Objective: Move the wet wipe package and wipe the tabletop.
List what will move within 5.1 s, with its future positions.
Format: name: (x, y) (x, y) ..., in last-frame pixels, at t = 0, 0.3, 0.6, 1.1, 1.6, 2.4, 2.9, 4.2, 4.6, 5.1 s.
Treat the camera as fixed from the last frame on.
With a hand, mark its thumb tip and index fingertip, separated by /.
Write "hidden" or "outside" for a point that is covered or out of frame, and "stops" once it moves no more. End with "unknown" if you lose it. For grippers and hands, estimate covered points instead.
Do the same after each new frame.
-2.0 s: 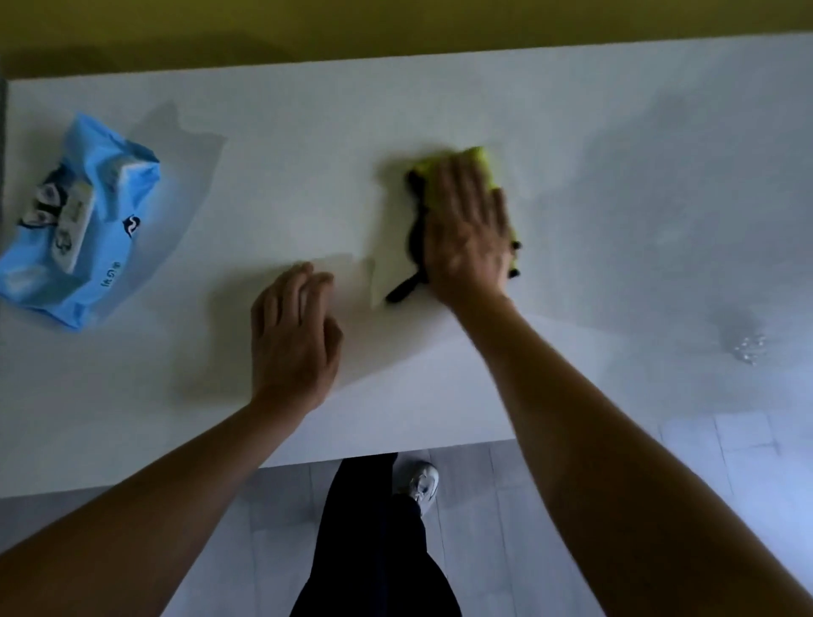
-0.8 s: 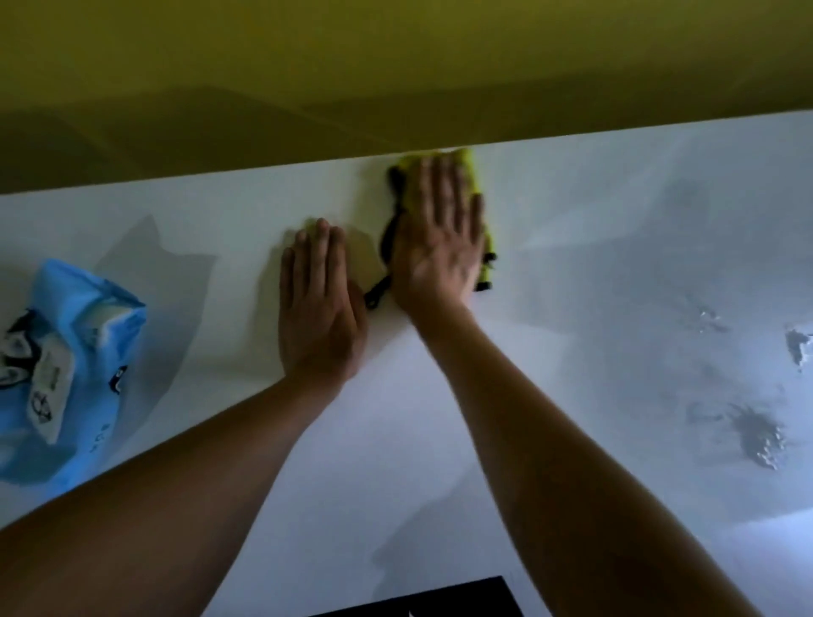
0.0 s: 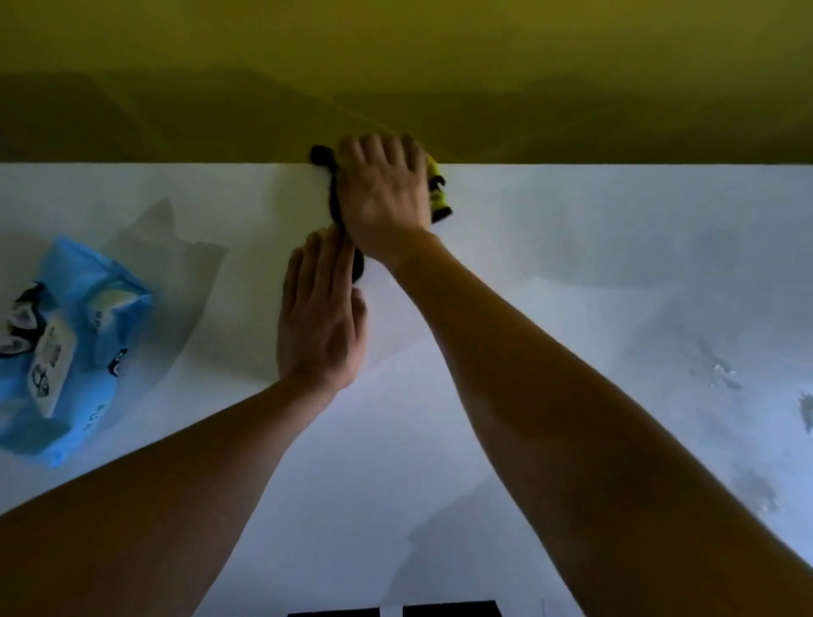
yellow cleaning cloth with black trim: (384, 191) (555, 188) (500, 192) (620, 201) (529, 289) (527, 470) (792, 523) outside (626, 428) (649, 374)
left hand: (351, 285)/(336, 231) (350, 285)/(338, 232) (351, 285)/(339, 231) (352, 286)/(339, 229) (351, 286)/(339, 232) (455, 380)/(471, 338) (549, 428)/(560, 381) (545, 424)/(553, 373) (537, 420)/(531, 369) (538, 411)/(530, 362)
right hand: (348, 175)/(353, 159) (533, 164)/(539, 160) (478, 173)/(484, 164) (608, 185)/(636, 146) (505, 282)/(525, 239) (499, 470)/(516, 423) (769, 507)/outside (805, 435)/outside (601, 430)/(612, 383) (623, 374)/(646, 328)

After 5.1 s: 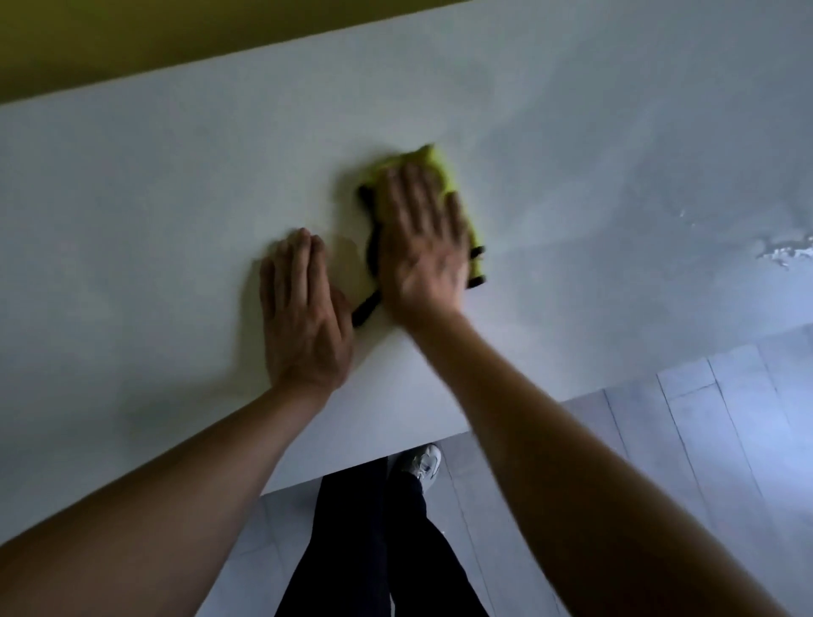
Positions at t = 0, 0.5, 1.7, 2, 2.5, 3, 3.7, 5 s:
yellow cleaning cloth with black trim: (420, 220) (561, 149) (489, 83) (438, 71) (449, 35) (351, 60) (377, 90) (541, 242)
left hand: (329, 287)/(305, 240) (329, 286)/(307, 236) (311, 121)/(287, 72) (309, 123)/(286, 74) (307, 121)/(285, 71) (306, 123)/(282, 80) (303, 123)/(287, 73) (426, 238)/(422, 192)
right hand: (391, 225)/(402, 175) (537, 141)/(571, 92) (469, 78)/(484, 25) (417, 63)/(437, 14) (423, 18)/(430, 11) (316, 42)/(313, 25) (350, 106)/(344, 51) (513, 248)/(534, 195)

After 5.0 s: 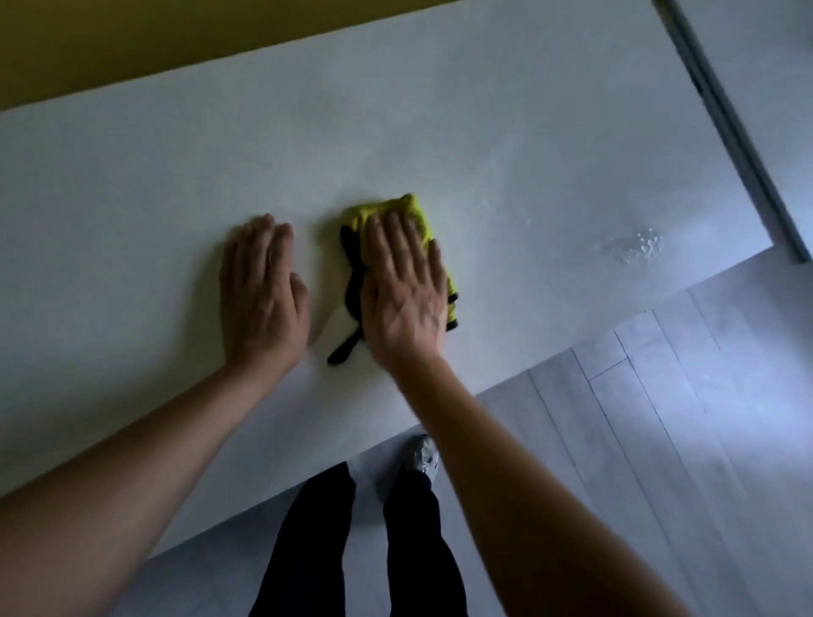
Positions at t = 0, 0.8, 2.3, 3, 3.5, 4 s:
yellow cleaning cloth with black trim: (398, 265) (502, 306) (415, 216) (380, 165) (462, 95) (499, 44)
left hand: (285, 272)/(275, 228) (365, 273)/(352, 223) (351, 264)/(329, 218) (354, 262)/(327, 217) (330, 143)/(302, 93) (340, 125)/(319, 80)
right hand: (372, 273)/(383, 222) (477, 312)/(493, 261) (389, 230)/(378, 182) (357, 180)/(340, 134) (447, 88)/(453, 45) (481, 40)/outside

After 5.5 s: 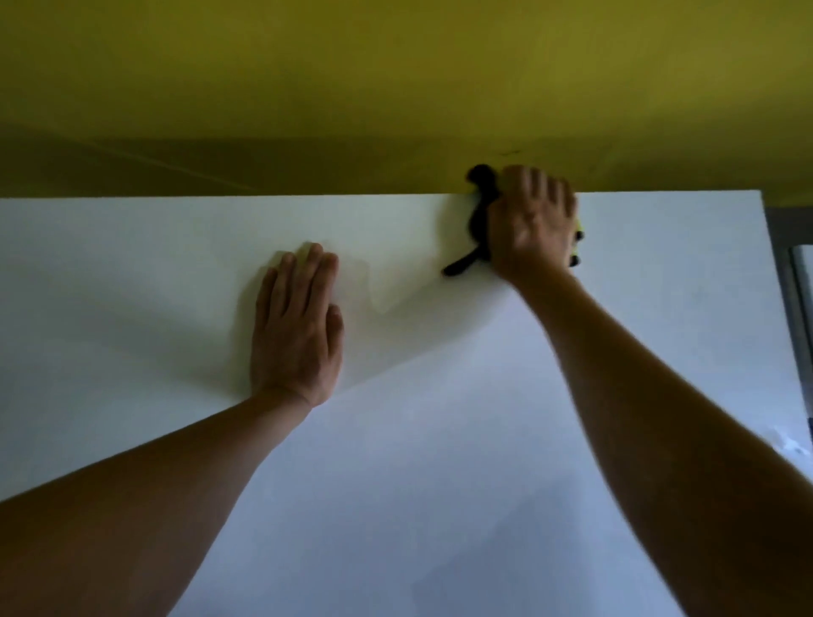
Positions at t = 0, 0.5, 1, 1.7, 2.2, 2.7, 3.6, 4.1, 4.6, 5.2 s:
yellow cleaning cloth with black trim: (523, 219) (437, 241) (433, 310) (426, 464) (490, 523) (650, 550) (578, 553) (659, 516) (783, 436) (661, 369)
left hand: (328, 302)/(324, 252) (327, 303)/(323, 253) (326, 299)/(322, 250) (324, 313)/(327, 268) (413, 430)/(421, 381) (492, 463)/(499, 413) (489, 466)/(501, 414) (492, 463)/(499, 410) (486, 447)/(477, 391) (491, 451)/(479, 395)
right hand: (506, 204)/(514, 195) (418, 245)/(423, 197) (405, 313)/(420, 263) (390, 472)/(412, 417) (463, 533)/(486, 480) (618, 548)/(659, 501) (554, 567)/(556, 512) (635, 520)/(664, 469) (755, 435)/(800, 394) (643, 372)/(659, 324)

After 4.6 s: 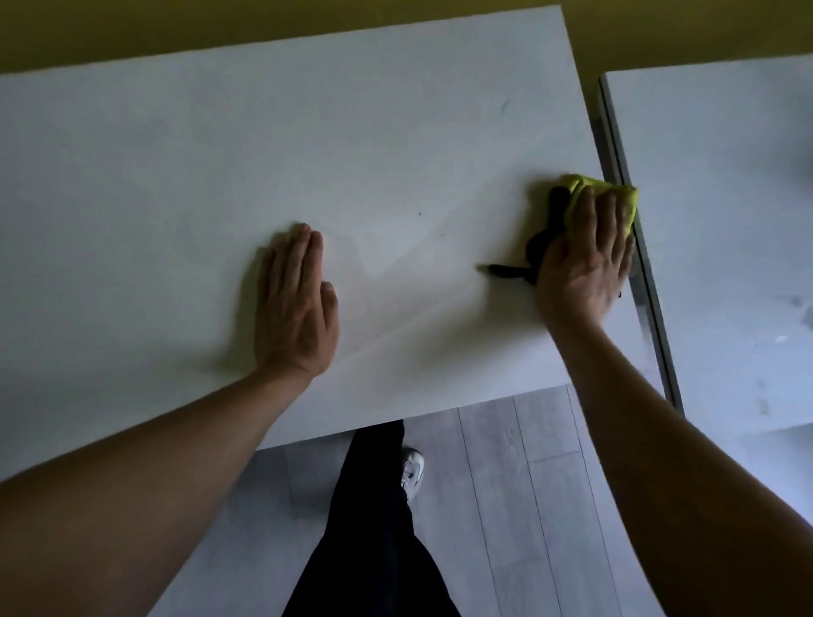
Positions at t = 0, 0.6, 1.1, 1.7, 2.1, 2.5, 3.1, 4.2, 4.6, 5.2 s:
yellow cleaning cloth with black trim: (586, 237) (475, 193) (365, 153) (442, 93) (456, 52) (345, 61) (536, 36) (574, 118) (569, 88) (582, 136)
left hand: (319, 282)/(305, 234) (321, 283)/(307, 235) (289, 219)/(282, 174) (301, 181)/(277, 130) (299, 180)/(276, 133) (299, 182)/(277, 136) (300, 181)/(279, 133) (445, 196)/(451, 148) (464, 224)/(475, 166) (464, 221)/(474, 165)
right hand: (563, 241)/(594, 195) (458, 199)/(468, 152) (343, 162)/(336, 117) (421, 95)/(430, 50) (439, 55)/(437, 12) (325, 72)/(311, 33) (521, 25)/outside (567, 113)/(600, 75) (562, 77)/(589, 49) (574, 115)/(601, 101)

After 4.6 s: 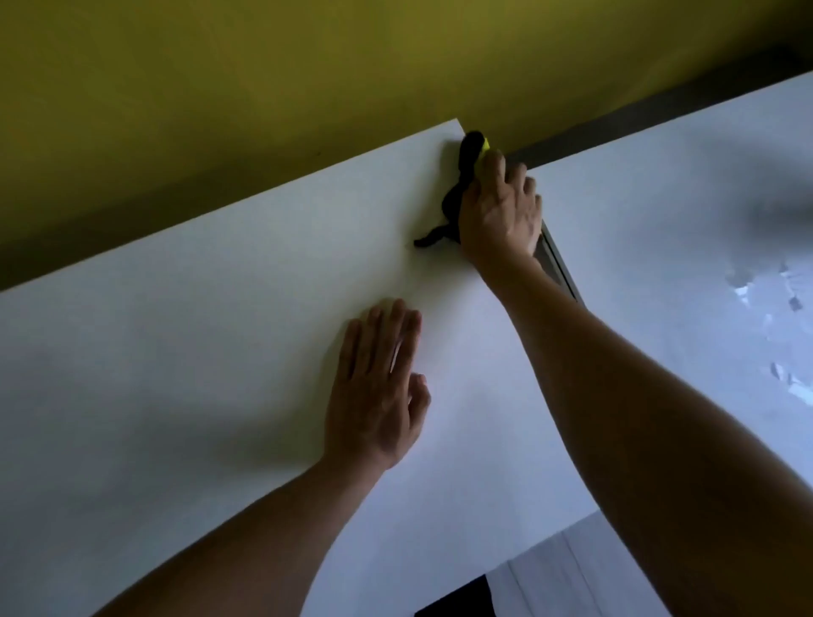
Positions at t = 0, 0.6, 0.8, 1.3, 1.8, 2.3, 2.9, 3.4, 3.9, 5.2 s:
yellow cleaning cloth with black trim: (488, 195) (513, 245) (517, 262) (524, 295) (595, 478) (568, 391) (544, 335) (616, 505) (580, 413) (584, 557)
left hand: (412, 372)/(407, 312) (411, 369)/(406, 310) (417, 385)/(411, 328) (425, 457)/(423, 394) (424, 455)/(422, 393) (420, 433)/(419, 372) (424, 426)/(417, 365) (420, 424)/(419, 365) (407, 532)/(419, 464) (387, 570)/(399, 503)
right hand: (477, 188)/(497, 153) (498, 229)/(523, 206) (505, 247)/(529, 226) (516, 287)/(536, 251) (592, 468)/(613, 438) (557, 388)/(581, 351) (538, 327)/(554, 288) (605, 493)/(631, 455) (571, 406)/(591, 370) (586, 552)/(649, 573)

